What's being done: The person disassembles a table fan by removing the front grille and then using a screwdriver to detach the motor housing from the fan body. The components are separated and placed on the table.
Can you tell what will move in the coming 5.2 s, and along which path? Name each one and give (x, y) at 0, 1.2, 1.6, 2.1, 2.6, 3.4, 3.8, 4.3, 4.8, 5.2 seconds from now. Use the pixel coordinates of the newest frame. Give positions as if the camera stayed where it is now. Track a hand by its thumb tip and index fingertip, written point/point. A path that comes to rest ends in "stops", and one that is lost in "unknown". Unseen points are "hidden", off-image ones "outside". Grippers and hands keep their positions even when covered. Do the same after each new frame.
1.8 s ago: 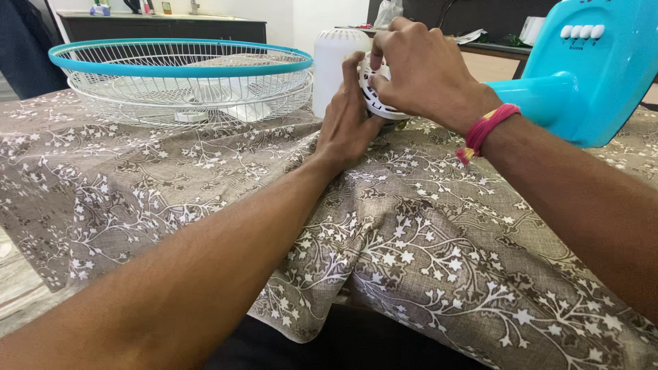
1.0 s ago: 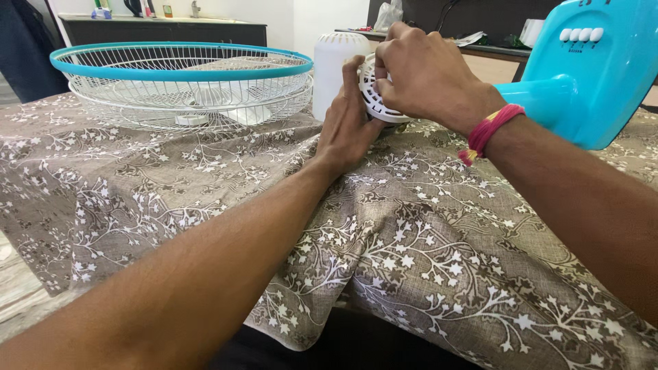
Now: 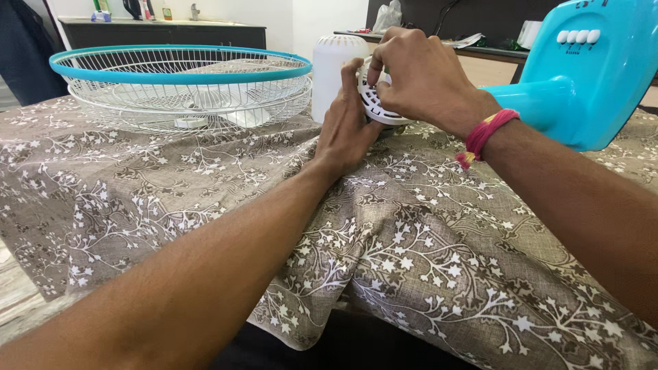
left hand: (383, 113)/(357, 60) (382, 111)/(357, 60) (382, 112)/(357, 58) (384, 111)/(358, 59) (387, 113)/(358, 60) (386, 113)/(357, 59) (385, 113)/(359, 60) (388, 114)/(359, 59) (387, 112)/(365, 74) (388, 114)/(366, 74)

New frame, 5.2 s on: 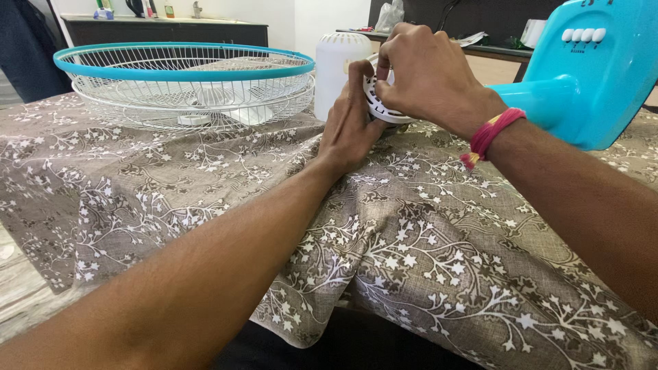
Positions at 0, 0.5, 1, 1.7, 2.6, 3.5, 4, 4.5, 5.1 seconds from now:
green screwdriver: hidden hidden hidden hidden (300, 103) (379, 48) (422, 18) (409, 32) (406, 32)
left hand: (392, 111)/(370, 71) (395, 111)/(369, 69) (391, 111)/(369, 73) (392, 112)/(369, 72) (381, 126)/(373, 106) (384, 110)/(368, 75) (387, 114)/(377, 79) stops
right hand: (385, 84)/(391, 72) (386, 88)/(384, 67) (391, 79)/(392, 71) (380, 86)/(398, 71) (284, 136)/(283, 131) unknown

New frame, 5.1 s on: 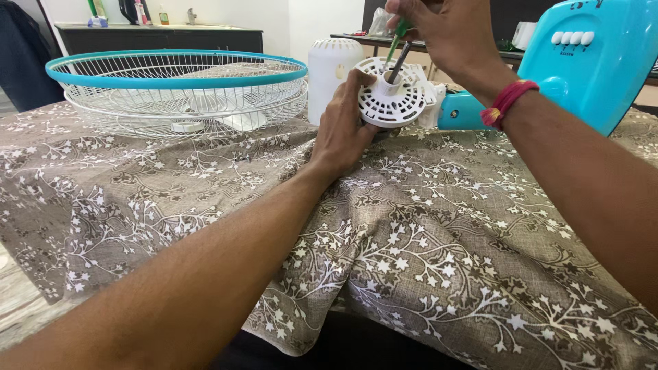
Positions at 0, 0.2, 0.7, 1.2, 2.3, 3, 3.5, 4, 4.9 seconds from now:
right hand: (396, 5)/(393, 8) (391, 11)/(394, 8) (403, 5)/(399, 4) (392, 12)/(402, 7) (392, 17)/(397, 5) (404, 8)/(406, 7) (402, 10)/(407, 9) (401, 14)/(405, 4) (400, 20)/(401, 11)

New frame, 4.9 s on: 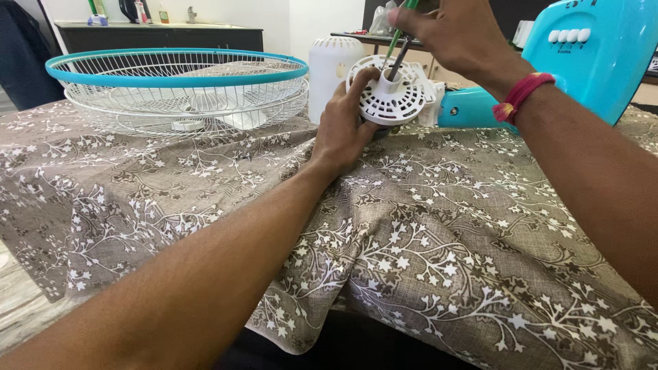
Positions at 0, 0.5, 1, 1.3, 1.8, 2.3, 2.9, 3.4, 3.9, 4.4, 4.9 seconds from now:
green screwdriver: (398, 32) (400, 33) (402, 33) (401, 32) (402, 33) (415, 23) (433, 16) (419, 50) (413, 57) (409, 60) (419, 54)
right hand: (401, 19)/(402, 10) (403, 20)/(405, 14) (403, 19)/(403, 14) (404, 16)/(405, 6) (406, 18)/(405, 9) (397, 36)/(400, 34) (401, 28)/(401, 30) (392, 68)/(386, 57) (398, 67)/(385, 58) (399, 69)/(386, 62) (394, 70)/(390, 59)

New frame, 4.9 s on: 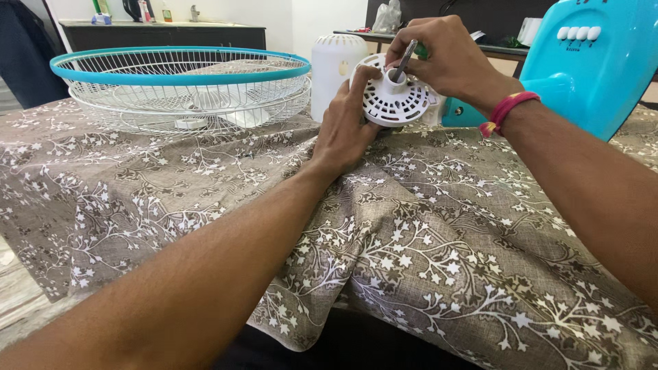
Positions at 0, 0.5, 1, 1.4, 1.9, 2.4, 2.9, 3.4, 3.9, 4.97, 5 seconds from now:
green screwdriver: (421, 51) (415, 53) (415, 56) (420, 50) (417, 57) (419, 53) (420, 39) (328, 45) (272, 124) (489, 94) (488, 95)
left hand: (385, 117)/(377, 75) (384, 118)/(376, 76) (384, 118)/(376, 75) (383, 117)/(376, 76) (390, 114)/(368, 63) (386, 111)/(377, 66) (385, 116)/(377, 66) (374, 123)/(372, 71) (377, 128)/(378, 92) (377, 113)/(358, 64) (378, 113)/(358, 63)
right hand: (395, 67)/(392, 57) (402, 64)/(385, 54) (403, 66)/(383, 60) (393, 68)/(385, 56) (394, 69)/(383, 61) (399, 69)/(389, 61) (389, 47)/(393, 39) (299, 71)/(304, 66) (273, 143)/(271, 141) (420, 63)/(429, 80) (418, 66)/(429, 81)

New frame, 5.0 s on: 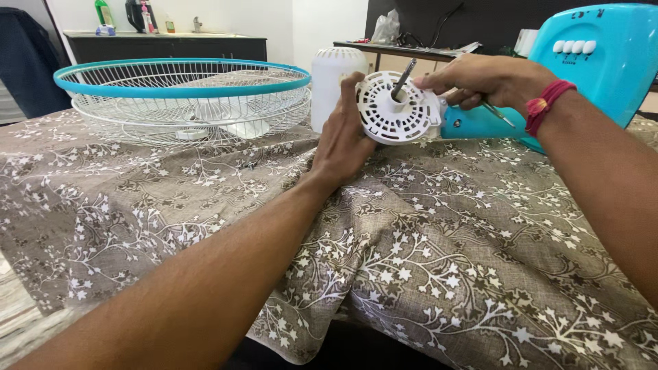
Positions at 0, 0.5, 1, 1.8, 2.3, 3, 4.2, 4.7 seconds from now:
white perforated motor cover plate: (396, 107) (402, 95) (408, 81) (417, 60) (412, 63) (373, 64) (363, 90) (331, 106)
green screwdriver: (490, 107) (505, 91) (506, 88) (509, 83) (505, 83) (469, 70) (433, 72) (436, 72)
turquoise fan body with motor: (568, 92) (568, 92) (547, 118) (535, 121) (534, 122) (581, 138) stops
left hand: (381, 124)/(361, 76) (390, 123)/(360, 77) (406, 151)/(378, 88) (405, 167)/(386, 106) (403, 176)/(388, 114) (357, 111)/(350, 103) (361, 85)/(340, 84) (342, 108)/(323, 100)

